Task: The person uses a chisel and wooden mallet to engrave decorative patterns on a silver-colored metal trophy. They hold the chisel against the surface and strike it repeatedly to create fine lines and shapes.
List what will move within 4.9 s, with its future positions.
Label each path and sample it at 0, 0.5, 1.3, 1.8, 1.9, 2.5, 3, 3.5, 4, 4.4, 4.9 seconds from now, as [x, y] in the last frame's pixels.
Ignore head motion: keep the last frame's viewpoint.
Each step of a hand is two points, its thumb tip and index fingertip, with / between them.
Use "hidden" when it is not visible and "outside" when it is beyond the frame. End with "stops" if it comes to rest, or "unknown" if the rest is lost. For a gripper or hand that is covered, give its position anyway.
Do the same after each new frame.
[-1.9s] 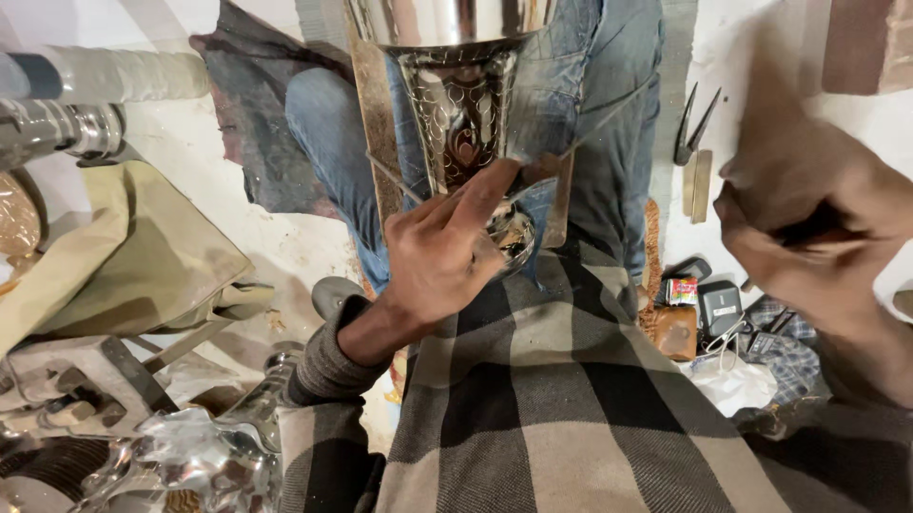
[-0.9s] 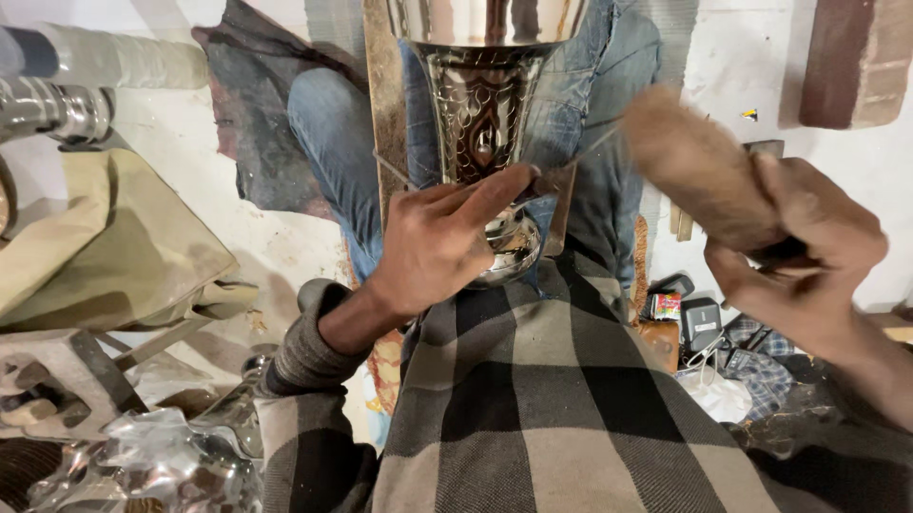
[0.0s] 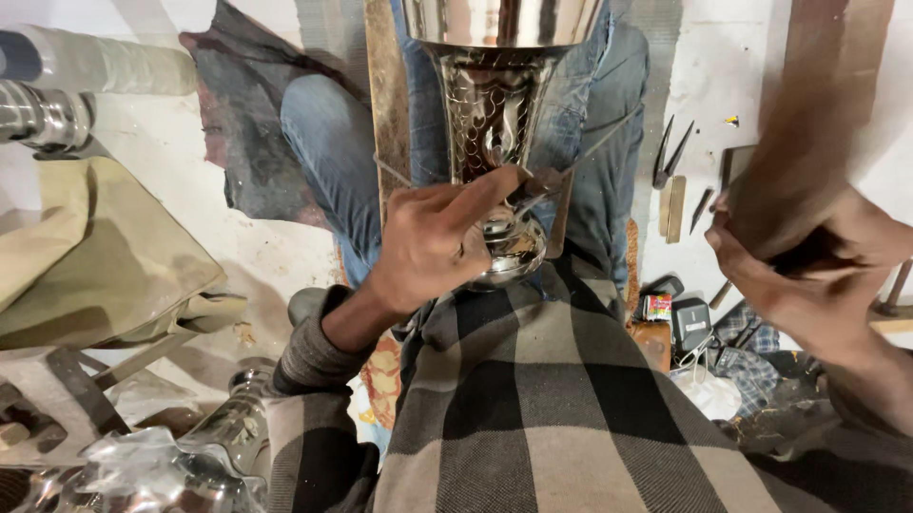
wooden stick mallet: [799, 150] [673, 174] [670, 179] [714, 188] [703, 175] [695, 182] [666, 204] [681, 167] [630, 157] [633, 150] [608, 150]
small metal chisel: [529, 185] [528, 181] [521, 186] [522, 188] [512, 189] [513, 184] [509, 181] [505, 179] hidden hidden hidden
left hand: [468, 217]/[513, 160] [489, 205]/[513, 161] [479, 190]/[517, 163] [484, 186]/[512, 165] [478, 180]/[508, 169] [474, 178]/[514, 165] [483, 183]/[516, 168] [485, 171]/[505, 167] [497, 163]/[493, 171] [490, 160]/[499, 158] [493, 149]/[496, 150]
right hand: [742, 256]/[762, 186] [753, 238]/[755, 172] [744, 239]/[745, 155] [751, 268]/[759, 162] [769, 264]/[761, 166] [776, 264]/[739, 175] [770, 273]/[726, 193] [758, 266]/[694, 174] [756, 243]/[664, 157] [788, 230]/[676, 167] [768, 227]/[640, 150]

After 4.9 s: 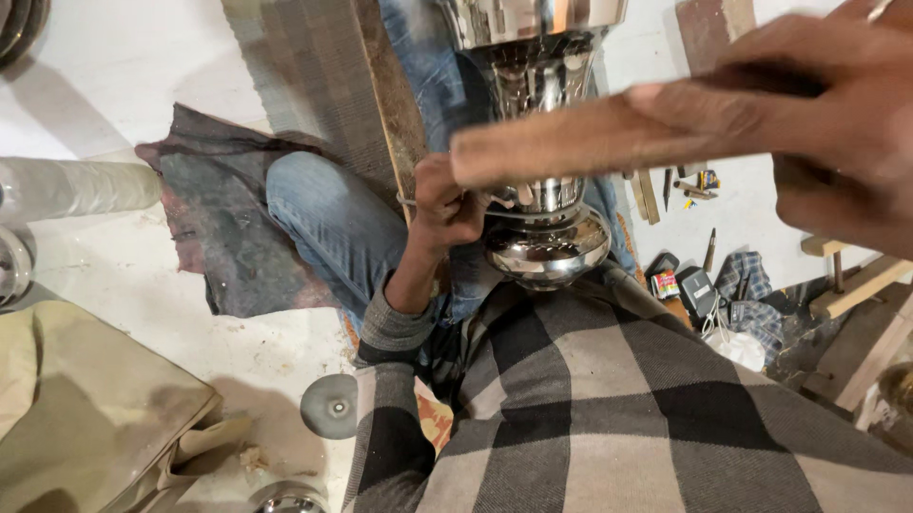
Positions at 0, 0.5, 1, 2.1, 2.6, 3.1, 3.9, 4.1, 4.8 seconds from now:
wooden stick mallet: [613, 131] [594, 80] [603, 122] [580, 163] [572, 146] [600, 151] [584, 166] [608, 163] [574, 167]
small metal chisel: hidden [494, 186] hidden [562, 176] [531, 177] [523, 188] [521, 194] [526, 193] [538, 196]
left hand: [482, 177]/[492, 172] [483, 182]/[493, 168] [492, 168]/[501, 167] [511, 221]/[539, 160] [491, 242]/[516, 164] [489, 249]/[510, 170] [490, 258]/[508, 174] [494, 260]/[506, 177] [496, 260]/[519, 178]
right hand: [772, 152]/[652, 116] [759, 146]/[641, 112] [738, 124]/[637, 64] [575, 206]/[606, 209] [594, 187]/[605, 170] [654, 167]/[656, 151] [642, 188]/[638, 159] [639, 189]/[637, 167] [637, 189]/[644, 163]

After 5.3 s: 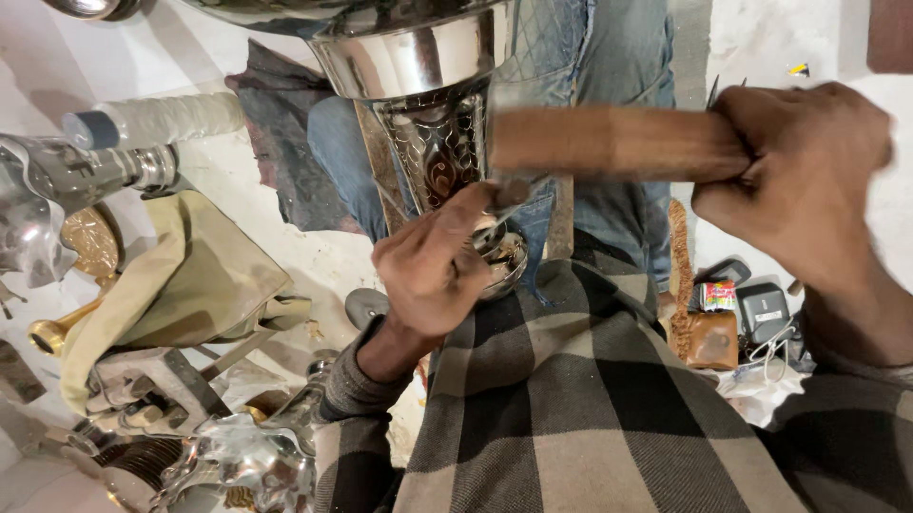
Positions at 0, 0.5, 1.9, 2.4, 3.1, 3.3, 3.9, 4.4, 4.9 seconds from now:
wooden stick mallet: [622, 143] [798, 107] [621, 166] [628, 155] [655, 139] [688, 101] [599, 177] [678, 169] [708, 168]
small metal chisel: [509, 194] [498, 205] [492, 214] [509, 203] [495, 208] [498, 216] [500, 208] [502, 200] [506, 201]
left hand: [459, 243]/[473, 181] [457, 246]/[460, 190] [464, 255]/[473, 190] [464, 245]/[480, 185] [456, 246]/[469, 191] [460, 246]/[465, 198] [463, 243]/[467, 187] [486, 243]/[474, 185] [463, 245]/[479, 182]
right hand: [705, 184]/[727, 160] [680, 152]/[712, 164] [703, 197]/[720, 160] [723, 185]/[746, 157] [705, 174]/[725, 157] [675, 158]/[697, 151] [715, 182]/[726, 152] [722, 207]/[734, 168] [709, 209]/[716, 178]

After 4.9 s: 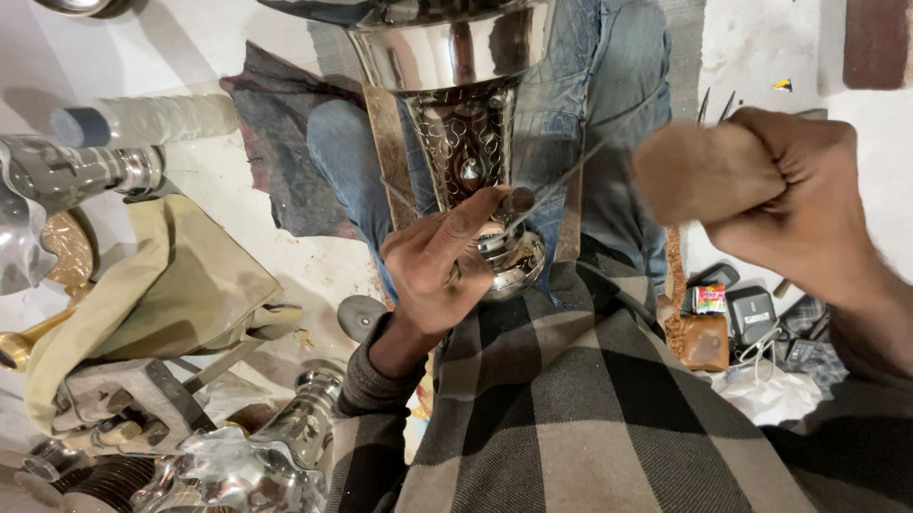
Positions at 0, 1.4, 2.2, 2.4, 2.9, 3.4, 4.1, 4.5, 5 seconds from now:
wooden stick mallet: [706, 174] [814, 101] [638, 136] [674, 130] [642, 159] [656, 165] [670, 100] [715, 87] [657, 161]
small metal chisel: [515, 204] [492, 188] [498, 188] [507, 180] [498, 194] [508, 189] [499, 187] [505, 182] [503, 191]
left hand: [470, 248]/[490, 184] [456, 196]/[471, 170] [467, 199]/[484, 170] [474, 196]/[486, 171] [471, 198]/[487, 170] [465, 210]/[494, 165] [467, 191]/[486, 172] [474, 192]/[487, 169] [475, 196]/[490, 170]
right hand: [708, 213]/[713, 184] [693, 145]/[717, 146] [746, 182]/[766, 135] [752, 180]/[764, 147] [751, 179]/[771, 144] [742, 194]/[761, 160] [712, 156]/[741, 141] [711, 173]/[719, 138] [747, 210]/[751, 151]

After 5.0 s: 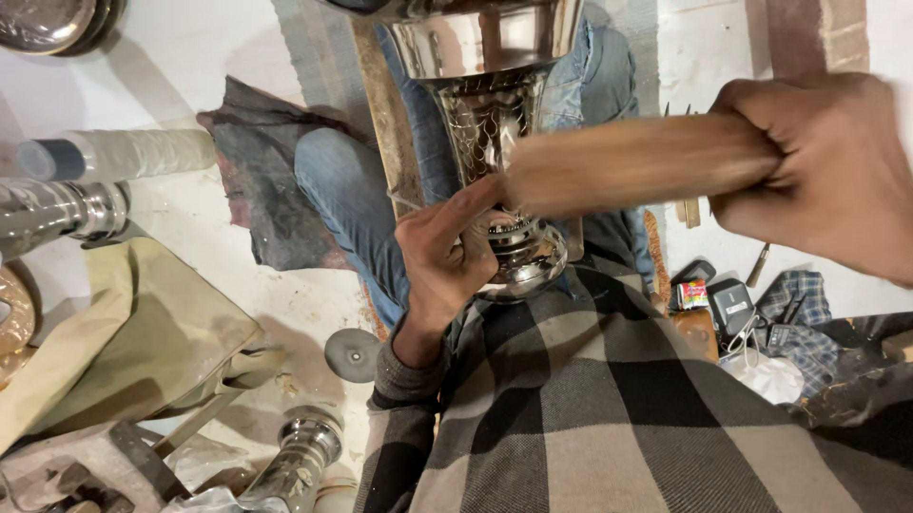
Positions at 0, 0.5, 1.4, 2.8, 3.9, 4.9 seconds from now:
wooden stick mallet: [642, 161] [644, 142] [661, 129] [548, 126] [515, 107] [515, 104]
small metal chisel: [508, 197] [515, 194] [530, 185] hidden hidden hidden
left hand: [480, 205]/[496, 177] [477, 206]/[502, 173] [480, 221]/[512, 176] [481, 183]/[492, 169] [501, 179]/[505, 171] [500, 176]/[511, 167]
right hand: [729, 197]/[724, 144] [738, 190]/[743, 140] [740, 179]/[744, 127] [693, 237]/[683, 192] [703, 207]/[703, 139] [720, 207]/[710, 132]

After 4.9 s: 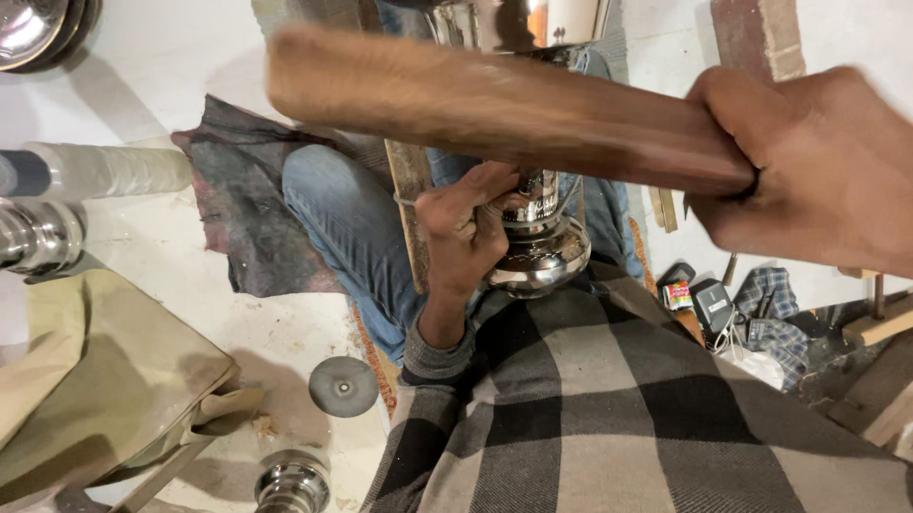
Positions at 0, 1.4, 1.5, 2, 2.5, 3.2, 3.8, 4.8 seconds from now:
wooden stick mallet: [514, 111] [503, 119] [509, 132] [499, 123] [507, 127] [522, 83] [514, 124] [546, 118]
small metal chisel: hidden [522, 182] [522, 184] [527, 184] [522, 176] [514, 165] [530, 179] [528, 175]
left hand: [499, 183]/[512, 172] [502, 188]/[514, 166] [503, 186]/[519, 174] [505, 185]/[521, 175] [505, 195]/[523, 176] [514, 178]/[515, 149] [519, 178]/[526, 158] [513, 180]/[523, 172]
right hand: [714, 196]/[699, 128] [732, 197]/[713, 131] [714, 198]/[696, 124] [710, 190]/[689, 114] [714, 187]/[704, 117] [698, 156]/[684, 70] [722, 164]/[697, 94] [735, 166]/[713, 88]

